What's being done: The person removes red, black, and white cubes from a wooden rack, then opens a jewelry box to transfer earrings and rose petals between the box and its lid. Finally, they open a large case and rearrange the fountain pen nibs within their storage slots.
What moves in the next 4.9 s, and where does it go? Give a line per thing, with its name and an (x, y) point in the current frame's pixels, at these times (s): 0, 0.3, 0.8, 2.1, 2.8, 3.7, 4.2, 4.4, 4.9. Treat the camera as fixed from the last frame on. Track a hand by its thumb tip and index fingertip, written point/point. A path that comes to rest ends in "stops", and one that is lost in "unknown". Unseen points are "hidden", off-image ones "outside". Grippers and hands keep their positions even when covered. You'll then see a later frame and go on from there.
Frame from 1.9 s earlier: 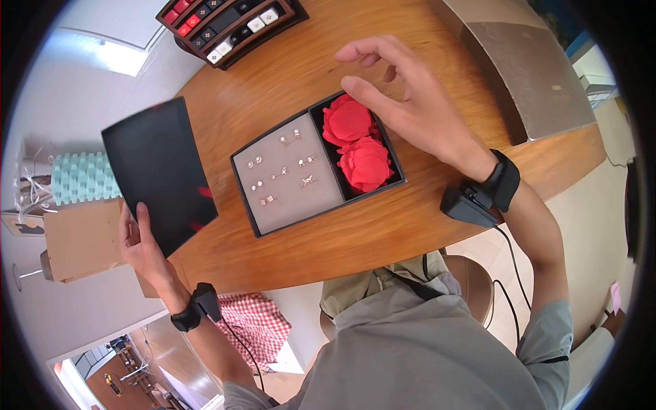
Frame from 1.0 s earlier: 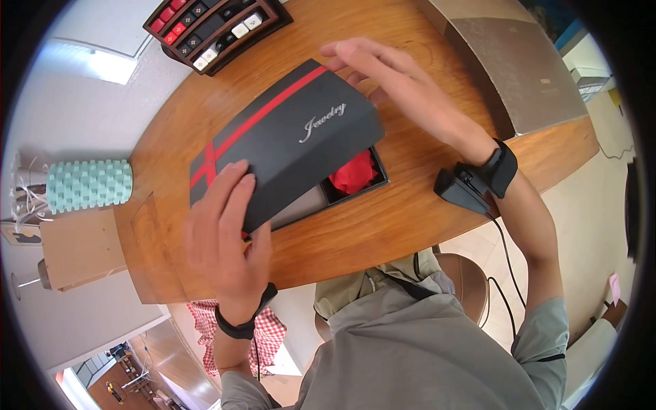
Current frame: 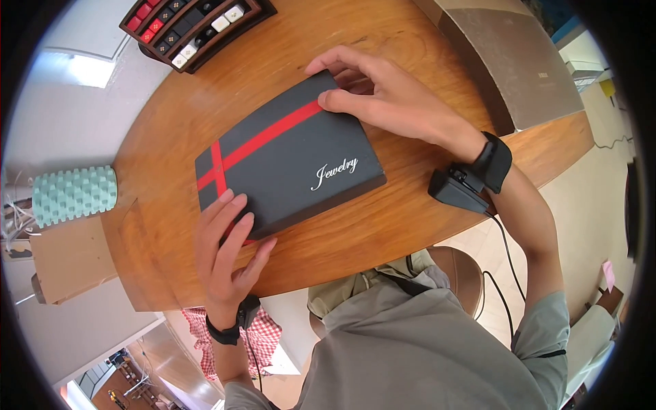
black jewelry box lid with red ribbon: (291, 159) (293, 160) (296, 160) (300, 166) (284, 165) (144, 167) (128, 151) (124, 153) (121, 151)
left hand: (268, 237)/(250, 215) (282, 240)/(220, 151) (266, 239)/(229, 141) (280, 237)/(247, 153) (309, 226)/(279, 135) (182, 173)/(154, 154) (152, 145)/(132, 136) (145, 146)/(127, 137) (139, 150)/(122, 139)
right hand: (324, 100)/(313, 75) (326, 102)/(313, 74) (330, 103)/(314, 81) (322, 123)/(310, 93) (320, 130)/(302, 90) (319, 114)/(308, 77) (321, 120)/(307, 81) (321, 121)/(307, 82) (323, 120)/(314, 82)

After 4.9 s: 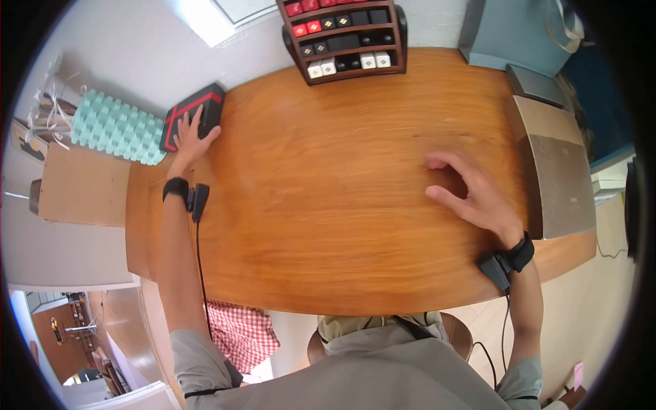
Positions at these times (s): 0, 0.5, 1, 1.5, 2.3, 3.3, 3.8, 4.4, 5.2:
large brown pen nib case: (555, 169) (555, 169) (548, 164) (531, 178) (417, 208) (397, 205) (404, 212) stops
left hand: (215, 125)/(199, 105) (279, 147)/(302, 134) (283, 150)/(307, 145) (295, 151)/(315, 147) (341, 173)/(332, 138) (328, 172)/(316, 137) (371, 307)/(363, 252) (370, 308)/(363, 261) unknown
right hand: (432, 191)/(434, 159) (457, 188)/(453, 163) (578, 164)/(592, 162) (565, 180)/(581, 176) (463, 224)/(500, 202) (472, 249)/(479, 207) (467, 314)/(492, 249) (478, 304)/(487, 257) (476, 298)/(492, 259)

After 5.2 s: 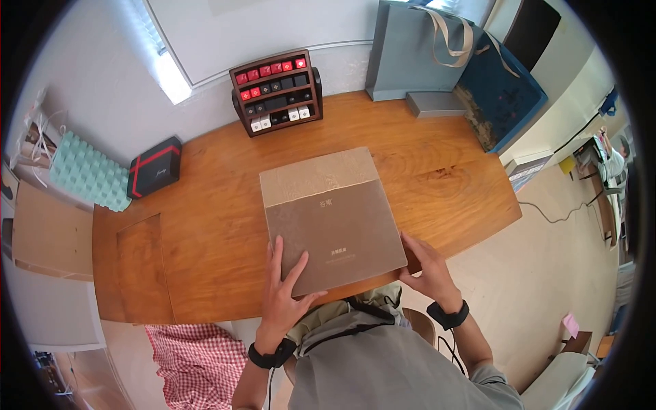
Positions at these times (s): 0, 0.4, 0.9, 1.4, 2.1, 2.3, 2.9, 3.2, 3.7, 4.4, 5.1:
large brown pen nib case: (330, 217) (335, 217) (334, 219) (318, 212) (264, 237) (266, 240) (280, 238) stops
right hand: (404, 267)/(402, 232) (415, 265)/(399, 242) (407, 251)/(410, 221) (371, 283)/(389, 214) (379, 231)/(379, 201) (379, 226)/(383, 199) (384, 224)/(384, 204) (383, 224)/(384, 204) (394, 241)/(396, 214) (369, 264)/(382, 229) (351, 266)/(354, 235)

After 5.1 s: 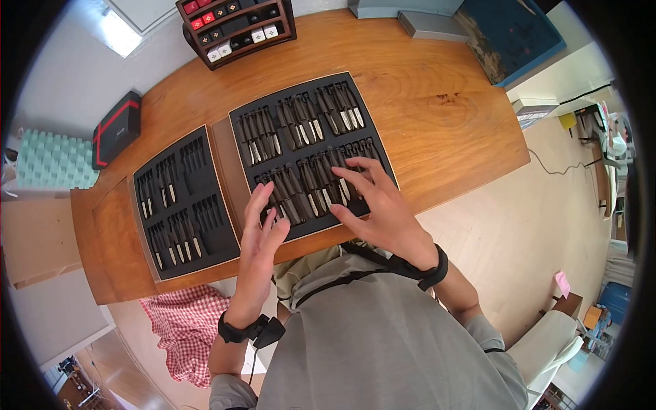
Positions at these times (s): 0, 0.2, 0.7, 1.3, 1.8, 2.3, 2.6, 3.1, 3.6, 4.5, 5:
bunch of dark pen nibs: (326, 178) (326, 178) (325, 179) (320, 178) (341, 148) (389, 92) (386, 96) (390, 106) stops
left hand: (283, 220)/(269, 182) (292, 216)/(285, 182) (291, 193)/(308, 174) (287, 191)/(278, 159) (276, 183)/(265, 156) (288, 186)/(287, 166) (289, 186)/(287, 167) (252, 159)/(245, 139) (293, 152)/(261, 124) (267, 116)/(284, 104) (251, 122)/(270, 114)
right hand: (337, 209)/(339, 170) (334, 202)/(337, 161) (310, 201)/(330, 145) (316, 189)/(321, 141) (335, 164)/(335, 122) (380, 99)/(394, 75) (376, 106)/(399, 78) (357, 121)/(376, 82) (308, 147)/(327, 96) (294, 139)/(313, 95) (282, 141)/(298, 104)

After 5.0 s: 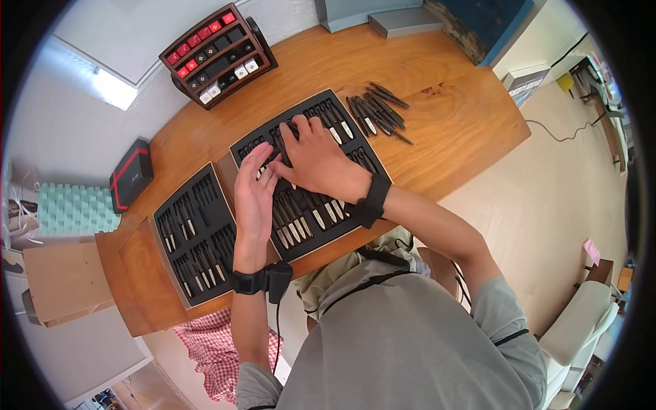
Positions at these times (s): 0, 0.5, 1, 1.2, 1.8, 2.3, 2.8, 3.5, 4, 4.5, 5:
bunch of dark pen nibs: (284, 143) (292, 143) (291, 142) (293, 140) (363, 91) (383, 105) stops
left hand: (246, 155)/(265, 143) (261, 161)/(266, 146) (271, 160)/(275, 145) (272, 162)/(273, 147) (270, 173)/(269, 159) (272, 175)/(272, 164) (273, 176)/(275, 165) (301, 215)/(298, 203) (299, 218)/(291, 198) stops
right hand: (280, 165)/(288, 129) (299, 162)/(288, 132) (302, 165)/(284, 129) (303, 157)/(287, 126) (358, 101)/(356, 73) (386, 100)/(382, 75) (384, 173)/(378, 146) (345, 193)/(334, 178) (335, 203)/(323, 187) (330, 215)/(317, 197) (330, 217)/(317, 192)

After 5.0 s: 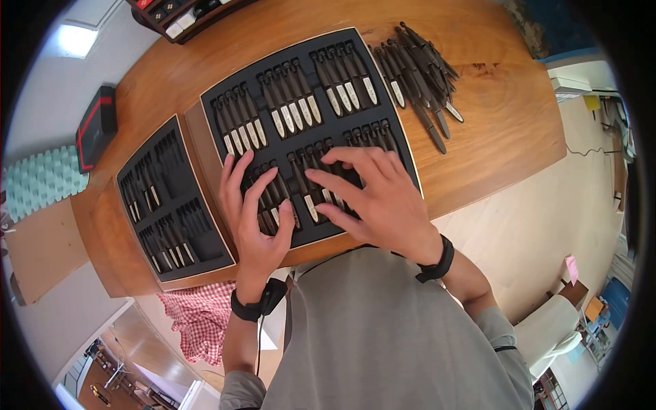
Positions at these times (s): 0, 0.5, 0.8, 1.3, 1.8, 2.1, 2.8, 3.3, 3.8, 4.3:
single dark pen nib with silver tip: hidden (297, 178) (297, 178) (297, 178) (293, 173) (294, 170) (242, 186) (207, 233) (183, 246) (192, 240)
left hand: (282, 202)/(276, 172) (282, 198)/(270, 168) (305, 195)/(298, 165) (292, 193)/(295, 164) (295, 189)/(285, 150) (300, 179)/(290, 149) (245, 182)/(235, 159) (199, 223)/(185, 206) (177, 237)/(161, 223) (185, 227)/(168, 214)
right hand: (329, 209)/(315, 176) (332, 196)/(320, 172) (332, 199)/(322, 172) (335, 196)/(324, 173) (346, 186)/(327, 165) (346, 184)/(328, 164) (350, 180)/(334, 160) (289, 208)/(275, 178) (275, 200)/(266, 170) (274, 204)/(263, 172)

